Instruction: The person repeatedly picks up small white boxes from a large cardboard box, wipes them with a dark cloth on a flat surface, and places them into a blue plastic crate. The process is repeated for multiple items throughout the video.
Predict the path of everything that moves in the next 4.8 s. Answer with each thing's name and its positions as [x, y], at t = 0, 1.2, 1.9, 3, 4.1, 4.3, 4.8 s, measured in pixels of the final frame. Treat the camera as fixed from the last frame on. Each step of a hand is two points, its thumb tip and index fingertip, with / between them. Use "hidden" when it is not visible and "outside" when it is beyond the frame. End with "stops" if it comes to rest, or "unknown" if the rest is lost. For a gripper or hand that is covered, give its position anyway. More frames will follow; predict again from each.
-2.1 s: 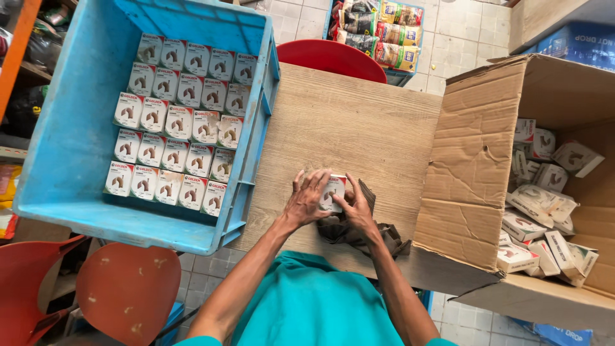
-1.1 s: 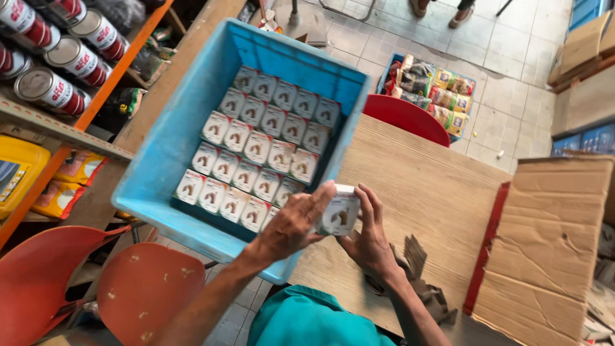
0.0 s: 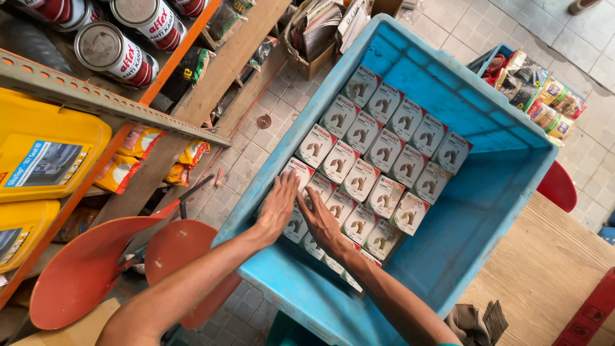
small white box: [296, 177] hidden hidden hidden [347, 248] stops
small white box: hidden hidden hidden outside outside outside [443, 301]
dark brown cloth: [476, 324] [476, 324] [476, 324] [476, 324] [476, 324] [476, 324] outside
left hand: [284, 201]/[300, 180] outside outside outside outside outside/[496, 341] [417, 312]/[446, 286]
right hand: [308, 215]/[296, 196] outside outside outside outside outside [442, 327]/[456, 316]

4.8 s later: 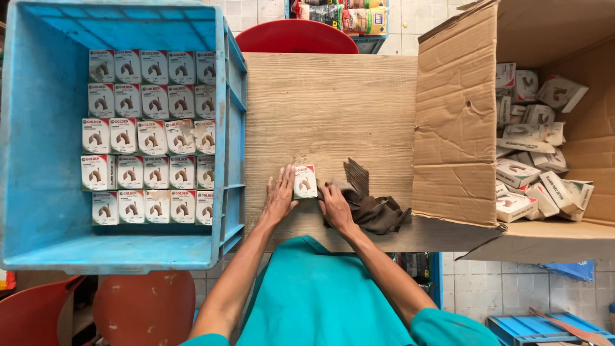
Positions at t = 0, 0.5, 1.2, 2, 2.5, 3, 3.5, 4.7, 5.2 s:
small white box: [305, 182] [309, 184] [310, 184] [310, 184] [319, 183] [313, 187] [314, 180] [306, 187] [306, 192]
left hand: [296, 205]/[293, 168] [307, 206]/[300, 166] [301, 202]/[301, 167] [304, 202]/[301, 166] [317, 206]/[321, 168] [316, 203]/[315, 167] [318, 200]/[311, 163] [299, 212]/[299, 177] [303, 214]/[300, 177]
right hand: [320, 202]/[320, 186] [338, 191]/[344, 173] [318, 196]/[305, 185] [347, 199]/[341, 184] [342, 185]/[343, 172] [327, 178]/[324, 164] [321, 194]/[317, 185] [308, 212]/[299, 205] [323, 206]/[312, 199]

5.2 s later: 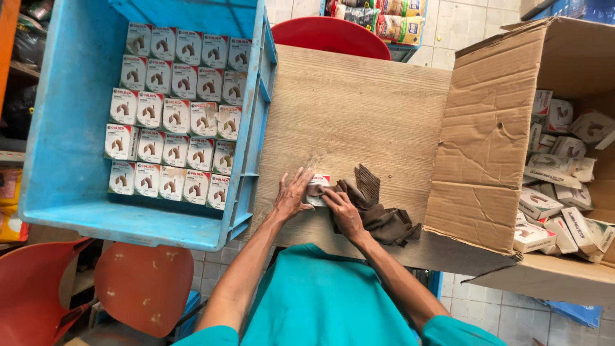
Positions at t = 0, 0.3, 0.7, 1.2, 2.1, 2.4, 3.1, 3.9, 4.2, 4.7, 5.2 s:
small white box: [317, 189] [317, 191] [327, 190] [332, 187] [331, 184] [327, 186] [343, 164] [144, 122] [156, 140] [143, 140] [140, 146]
left hand: [311, 210]/[313, 174] [310, 210]/[313, 174] [322, 211]/[330, 173] [330, 207]/[332, 172] [331, 204]/[327, 167] [323, 204]/[323, 164] [340, 188]/[331, 144] [149, 153]/[125, 109] [152, 163]/[144, 129] [132, 161]/[133, 138] [176, 160]/[156, 111]
right hand: [332, 205]/[323, 197] [343, 209]/[336, 202] [358, 196]/[361, 183] [339, 199]/[337, 188] [363, 205]/[358, 195] [370, 199]/[373, 185] [339, 187]/[358, 147] [158, 147]/[153, 89] [162, 153]/[169, 120] [157, 167]/[146, 123] [186, 159]/[182, 112]

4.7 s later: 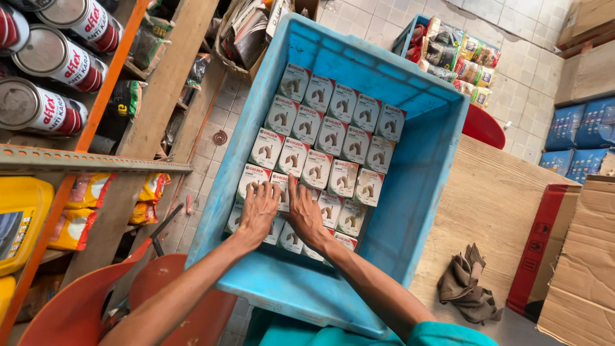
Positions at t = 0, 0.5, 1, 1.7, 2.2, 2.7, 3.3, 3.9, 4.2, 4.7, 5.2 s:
small stained white box: hidden hidden hidden outside [605, 255] outside outside [531, 297] [446, 274] [439, 270] [430, 266]
dark brown cloth: [468, 286] [468, 286] [468, 286] [468, 286] [468, 286] [468, 286] [468, 286] [468, 286] [468, 286] [472, 293] [478, 294]
left hand: [262, 209]/[272, 186] [345, 235]/[360, 195] [550, 309]/[579, 291] outside [587, 240]/[587, 224] outside outside [481, 295]/[518, 263] [412, 286]/[429, 247] [422, 282]/[428, 250] [415, 278]/[421, 247]
right hand: [285, 217]/[291, 175] [365, 242]/[390, 204] [604, 340]/outside outside [584, 281]/outside [601, 274]/outside outside [511, 312]/[533, 272] [438, 295]/[456, 260] [449, 279]/[461, 264] [444, 264]/[446, 255]

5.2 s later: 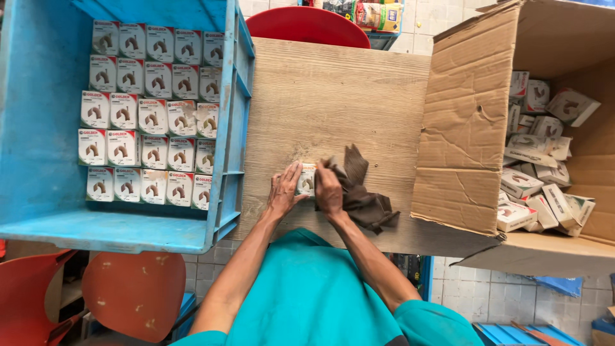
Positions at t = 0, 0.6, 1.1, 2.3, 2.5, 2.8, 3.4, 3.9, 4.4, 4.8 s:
small stained white box: [307, 180] [302, 180] [299, 183] [317, 183] [318, 179] [317, 178] [309, 178] [321, 176] [308, 185] [300, 185]
dark brown cloth: [359, 194] [355, 192] [350, 191] [364, 185] [360, 187] [361, 188] [354, 184] [362, 195] [366, 189] [350, 185]
left hand: [307, 198]/[302, 165] [304, 199]/[302, 165] [304, 194]/[302, 165] [314, 203]/[320, 162] [316, 199]/[318, 161] [316, 201]/[314, 160] [317, 196]/[312, 161] [327, 197]/[317, 156] [307, 207]/[298, 168] [303, 205]/[298, 169]
right hand: [316, 173]/[316, 164] [313, 174]/[313, 163] [302, 180]/[301, 169] [371, 165]/[371, 161] [365, 167]/[372, 164] [351, 171]/[354, 167] [319, 189]/[317, 172] [374, 180]/[373, 175] [326, 176]/[328, 169] [301, 197]/[302, 181]

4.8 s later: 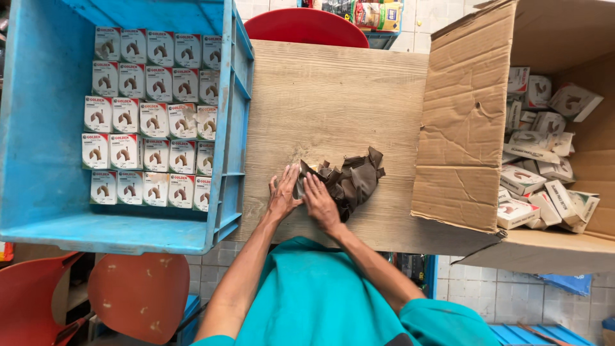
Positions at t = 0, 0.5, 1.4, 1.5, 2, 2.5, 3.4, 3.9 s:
dark brown cloth: [350, 183] [351, 180] [372, 178] stops
left hand: [304, 203]/[298, 167] [305, 200]/[300, 166] [305, 198]/[299, 171] [306, 199]/[299, 169] [306, 202]/[311, 170] stops
right hand: [301, 195]/[302, 179] [307, 202]/[304, 191] [315, 179]/[318, 169] [315, 174]/[319, 169] [316, 169]/[322, 166] [321, 172]/[319, 168] [314, 202]/[315, 170] [314, 208]/[313, 171]

